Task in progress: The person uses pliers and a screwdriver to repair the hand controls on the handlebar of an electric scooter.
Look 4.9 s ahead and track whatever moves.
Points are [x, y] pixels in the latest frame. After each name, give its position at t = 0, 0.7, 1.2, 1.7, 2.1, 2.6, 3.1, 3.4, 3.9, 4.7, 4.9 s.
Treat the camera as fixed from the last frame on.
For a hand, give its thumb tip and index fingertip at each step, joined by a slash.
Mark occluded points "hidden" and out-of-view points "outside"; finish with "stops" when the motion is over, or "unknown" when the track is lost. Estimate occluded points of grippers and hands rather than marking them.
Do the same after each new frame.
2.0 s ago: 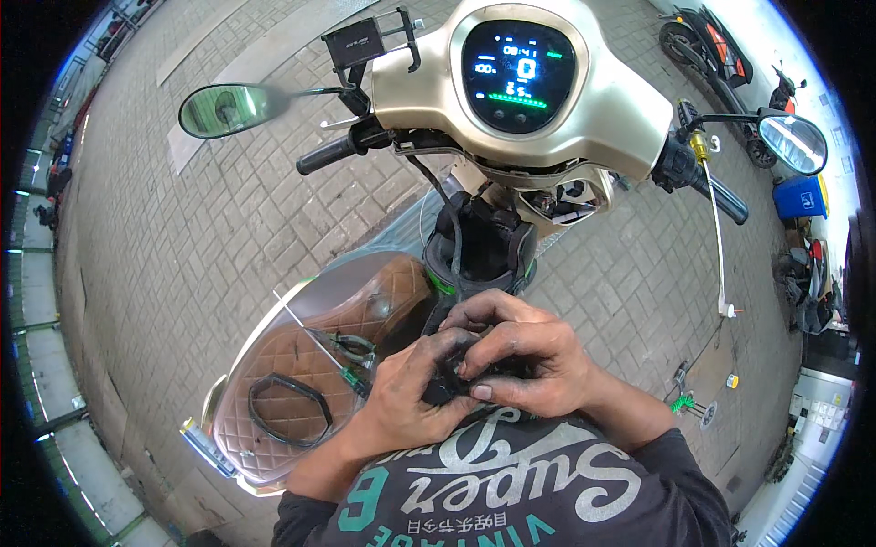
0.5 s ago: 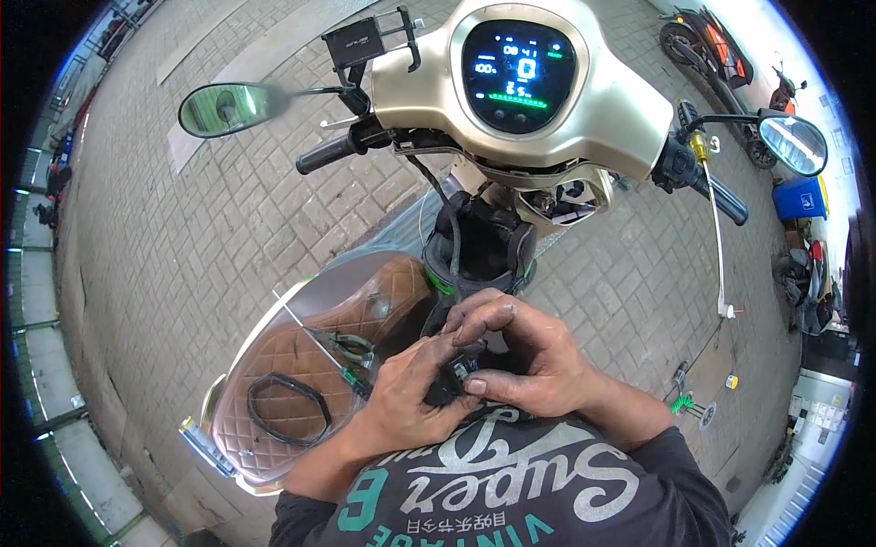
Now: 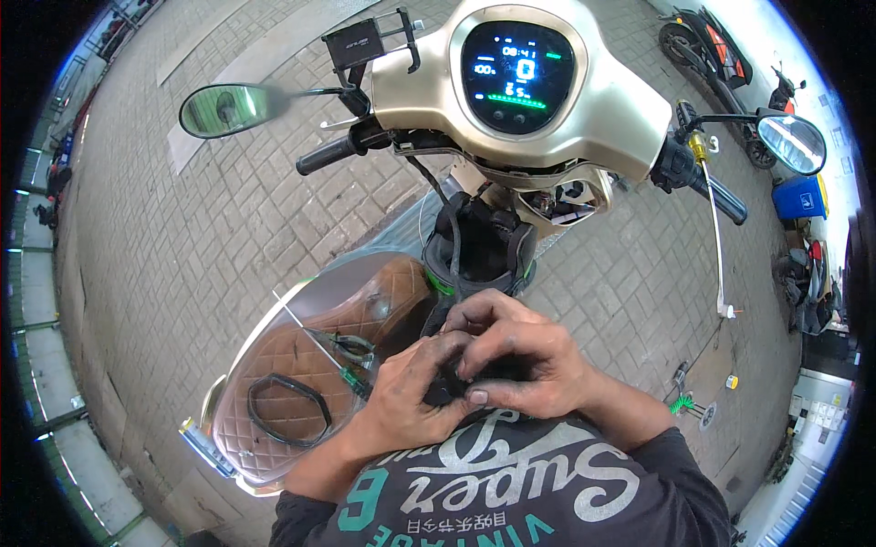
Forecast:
black handlebar switch housing with cable: [448, 380] [441, 375] [447, 374] [448, 366] [439, 329] [443, 327] [457, 351] [457, 353] [456, 352] [452, 337] [448, 333]
left hand: [480, 396]/[468, 339] [485, 397]/[460, 332] [484, 388]/[462, 329] [475, 379]/[464, 332] [471, 342]/[450, 294] [471, 329]/[448, 283] [490, 358]/[473, 297] [490, 363]/[470, 293] [500, 376]/[476, 310] [462, 341]/[459, 295] [496, 356]/[442, 280]
right hand: [473, 400]/[466, 366] [475, 404]/[464, 369] [474, 397]/[460, 353] [460, 369]/[446, 319] [457, 336]/[446, 302] [467, 347]/[455, 325] [470, 348]/[458, 312] [469, 350]/[458, 315] [474, 354]/[464, 334] [472, 318]/[467, 303] [481, 307]/[478, 297]

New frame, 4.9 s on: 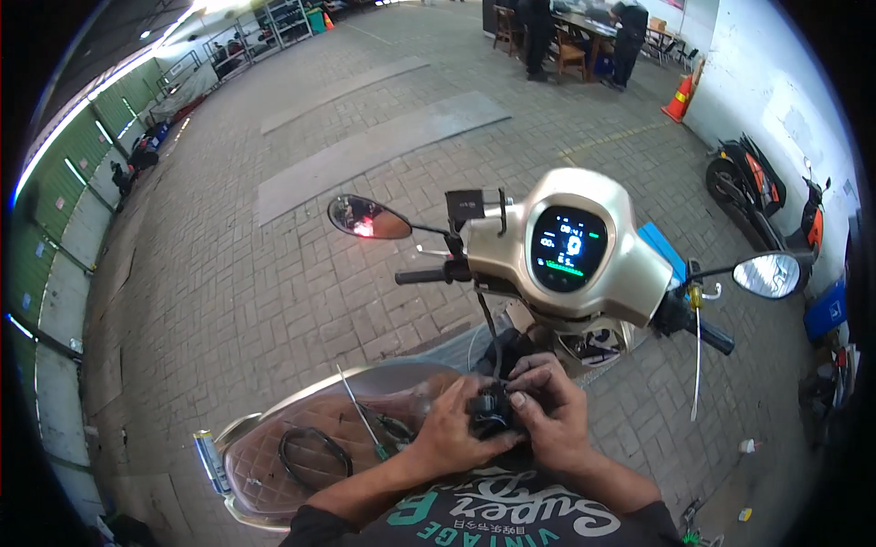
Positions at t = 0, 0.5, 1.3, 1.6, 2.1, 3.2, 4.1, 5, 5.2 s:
black handlebar switch housing with cable: [490, 412] [495, 460] [493, 482] [497, 485] [498, 481] [490, 480] [489, 471] [483, 481] [482, 483]
left hand: [517, 435]/[493, 380] [524, 471]/[505, 433] [519, 488]/[491, 456] [522, 491]/[498, 456] [524, 491]/[497, 455] [519, 491]/[494, 457] [514, 482]/[486, 452] [513, 493]/[484, 461] [509, 494]/[492, 459]
right hand: [515, 396]/[515, 389] [514, 441]/[511, 431] [514, 482]/[513, 467] [511, 472]/[515, 459] [511, 465]/[515, 457] [502, 466]/[509, 454] [506, 468]/[516, 456] [505, 477]/[514, 466] [508, 481]/[518, 468]

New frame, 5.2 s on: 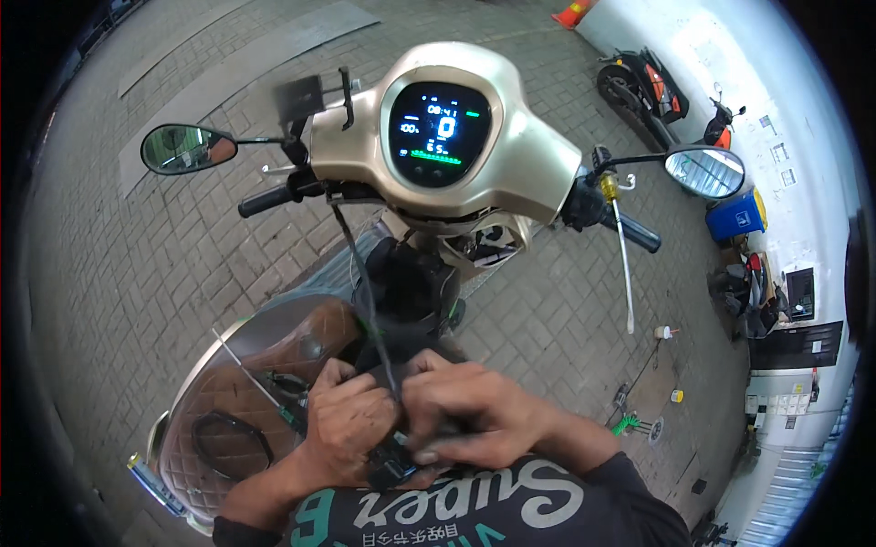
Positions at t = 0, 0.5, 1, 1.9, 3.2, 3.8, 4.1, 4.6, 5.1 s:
black handlebar switch housing with cable: [391, 459] [402, 460] [407, 460] [410, 463] [424, 459] [429, 433] [374, 378] [368, 384] [345, 400]
left hand: [431, 459]/[395, 424] [436, 464]/[400, 423] [440, 462]/[395, 430] [438, 464]/[403, 421] [442, 454]/[400, 423] [447, 436]/[408, 391] [405, 377]/[369, 362] [388, 383]/[357, 373] [386, 384]/[363, 351]
right hand: [423, 455]/[430, 436] [425, 450]/[431, 436] [434, 455]/[435, 440] [447, 459]/[450, 444] [440, 438]/[443, 426] [443, 412]/[445, 389] [320, 350]/[311, 319] [251, 444]/[231, 431] [181, 494]/[170, 505]

